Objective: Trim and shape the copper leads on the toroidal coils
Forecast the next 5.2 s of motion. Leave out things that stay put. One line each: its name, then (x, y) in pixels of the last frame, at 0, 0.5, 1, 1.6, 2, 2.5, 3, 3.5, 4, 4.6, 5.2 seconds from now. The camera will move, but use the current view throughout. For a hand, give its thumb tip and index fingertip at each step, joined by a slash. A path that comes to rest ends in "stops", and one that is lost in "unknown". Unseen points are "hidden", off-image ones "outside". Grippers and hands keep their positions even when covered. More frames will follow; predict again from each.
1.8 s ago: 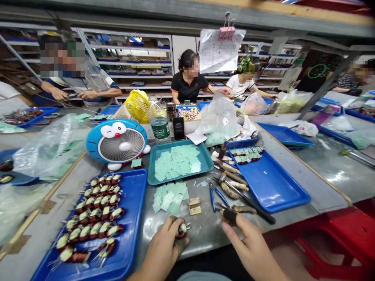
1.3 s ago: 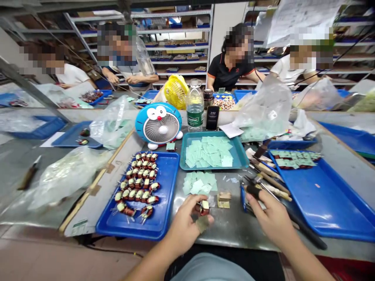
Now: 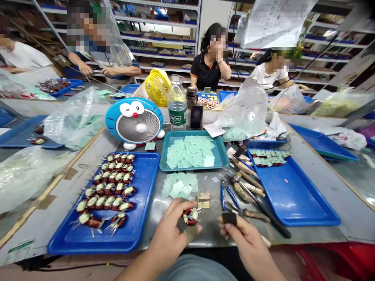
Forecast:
copper-wound toroidal coil: (190, 216) (200, 221) (200, 233) (198, 241) (196, 248) (195, 238) (197, 240) (196, 251) (197, 249) stops
left hand: (199, 226)/(196, 206) (212, 238)/(208, 209) (202, 223)/(206, 221) (215, 258)/(210, 243) (212, 260)/(206, 252) (208, 240)/(206, 247) (212, 246)/(209, 248) (209, 273)/(209, 258) (208, 269)/(208, 258) (209, 260)/(207, 249) (207, 259)/(206, 250)
right hand: (228, 221)/(221, 220) (226, 229)/(220, 218) (219, 238)/(215, 243) (215, 242)/(217, 255) (217, 240)/(212, 242) (224, 245)/(220, 252) (225, 246)/(227, 260) (223, 256)/(223, 264) (220, 254)/(224, 263) (217, 247)/(226, 259) (214, 250)/(220, 261)

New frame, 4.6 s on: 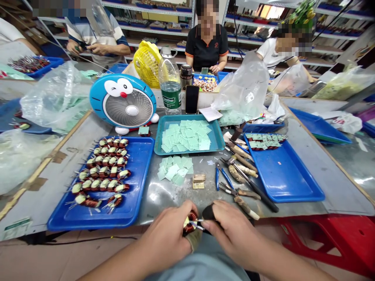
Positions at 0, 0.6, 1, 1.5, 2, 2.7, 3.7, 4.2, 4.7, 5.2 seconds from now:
copper-wound toroidal coil: (190, 222) (191, 225) (191, 224) (188, 222) (188, 226) (187, 228) (187, 233) (187, 220) (182, 230) (183, 229)
left hand: (198, 231)/(197, 223) (197, 231)/(197, 223) (196, 228)/(197, 221) (195, 229)/(195, 222) (191, 232)/(194, 223) (190, 237)/(192, 230) (193, 242)/(192, 237) (189, 228)/(194, 217) (186, 238)/(189, 228) (188, 235)/(188, 229)
right hand: (207, 221)/(215, 231) (204, 224)/(209, 232) (205, 221)/(208, 231) (205, 219)/(209, 226) (200, 221)/(205, 230) (199, 226)/(205, 234) (193, 232)/(197, 233) (206, 226)/(203, 234) (196, 229)/(201, 231) (194, 226)/(197, 230)

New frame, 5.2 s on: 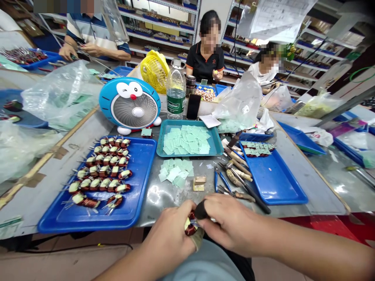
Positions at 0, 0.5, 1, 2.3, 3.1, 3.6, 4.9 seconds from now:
copper-wound toroidal coil: (191, 224) (189, 222) (191, 225) (193, 225) (190, 216) (190, 201) (189, 234)
pliers with beige taped handles: (236, 194) (236, 194) (236, 194) (236, 194) (236, 194) (236, 197) (231, 239)
left hand: (194, 231)/(195, 225) (197, 230)/(195, 223) (202, 231)/(200, 223) (201, 231)/(199, 223) (206, 227)/(198, 210) (202, 209)/(196, 192) (198, 247)/(198, 241)
right hand: (202, 220)/(205, 224) (198, 220)/(204, 227) (203, 225)/(206, 224) (201, 224)/(205, 226) (220, 203)/(214, 202) (233, 205)/(234, 204) (235, 260)/(226, 250)

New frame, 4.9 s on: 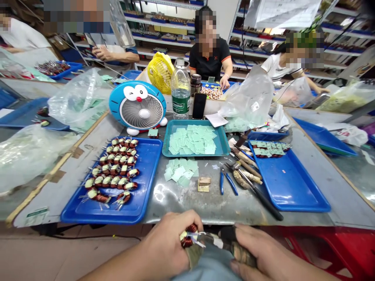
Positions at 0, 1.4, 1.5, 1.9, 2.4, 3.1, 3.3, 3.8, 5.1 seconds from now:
copper-wound toroidal coil: (189, 237) (188, 224) (188, 221) (194, 219) (194, 225) (197, 223) (196, 225) (193, 219) (179, 189)
pliers with beige taped handles: (231, 247) (229, 227) (239, 213) (239, 201) (247, 207) (247, 207) (247, 207) (247, 207) (246, 200)
left hand: (198, 251)/(198, 244) (194, 237)/(197, 226) (194, 233)/(197, 220) (202, 231)/(202, 217) (197, 237)/(200, 224) (196, 231)/(201, 219) (197, 232)/(200, 222) (208, 230)/(200, 220) (177, 185)/(182, 180)
right hand: (236, 268)/(227, 257) (231, 243)/(228, 236) (235, 224)/(232, 222) (235, 217)/(233, 210) (203, 227)/(206, 228) (205, 226)/(207, 230) (201, 229)/(205, 229) (204, 217)/(207, 218) (241, 194)/(245, 195)

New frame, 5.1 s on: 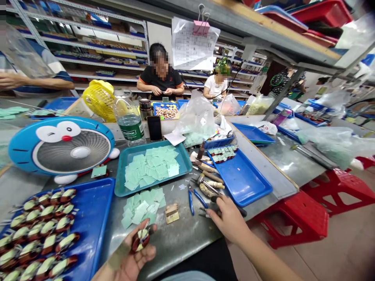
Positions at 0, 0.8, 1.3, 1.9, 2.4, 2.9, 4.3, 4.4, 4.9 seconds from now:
copper-wound toroidal coil: (141, 240) (147, 242) (150, 257) (158, 260) (152, 268) outside outside outside outside
pliers with beige taped handles: (216, 216) (230, 219) (195, 242) (193, 243) (192, 245) (190, 255) (180, 254) (180, 256) (187, 257)
left hand: (134, 238)/(145, 224) (155, 242)/(148, 232) (158, 267)/(153, 244) (156, 264)/(157, 247) outside/(163, 255) outside outside outside outside
right hand: (211, 211)/(215, 210) (237, 207)/(222, 209) (197, 249)/(188, 229) (202, 243)/(189, 232) (199, 249)/(189, 246) (198, 255)/(193, 256) (188, 251)/(175, 248) (188, 249)/(176, 246) (192, 244)/(175, 241)

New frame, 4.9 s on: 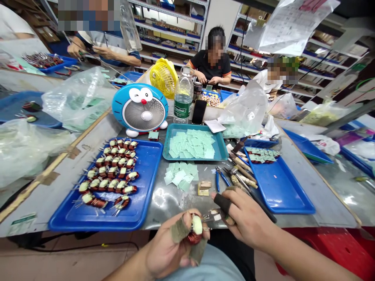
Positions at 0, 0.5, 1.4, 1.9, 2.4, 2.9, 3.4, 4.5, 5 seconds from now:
copper-wound toroidal coil: (195, 229) (199, 232) (202, 214) (197, 206) (191, 205) (197, 213) (200, 217) stops
pliers with beige taped handles: (226, 218) (227, 221) (232, 219) (226, 209) (228, 209) (229, 212) (231, 218) (232, 212) (236, 215)
left hand: (189, 215)/(203, 224) (195, 217)/(204, 231) (209, 226)/(208, 220) (201, 218)/(204, 200) (195, 212)/(200, 209) (196, 210)/(204, 222) (206, 219)/(206, 229) (203, 222)/(205, 227) (205, 223)/(208, 225)
right hand: (227, 213)/(214, 203) (229, 215)/(216, 204) (229, 225)/(231, 229) (233, 213)/(227, 213) (232, 213)/(223, 206) (235, 210)/(220, 202) (233, 216)/(222, 211) (237, 211)/(222, 198) (238, 213)/(223, 194)

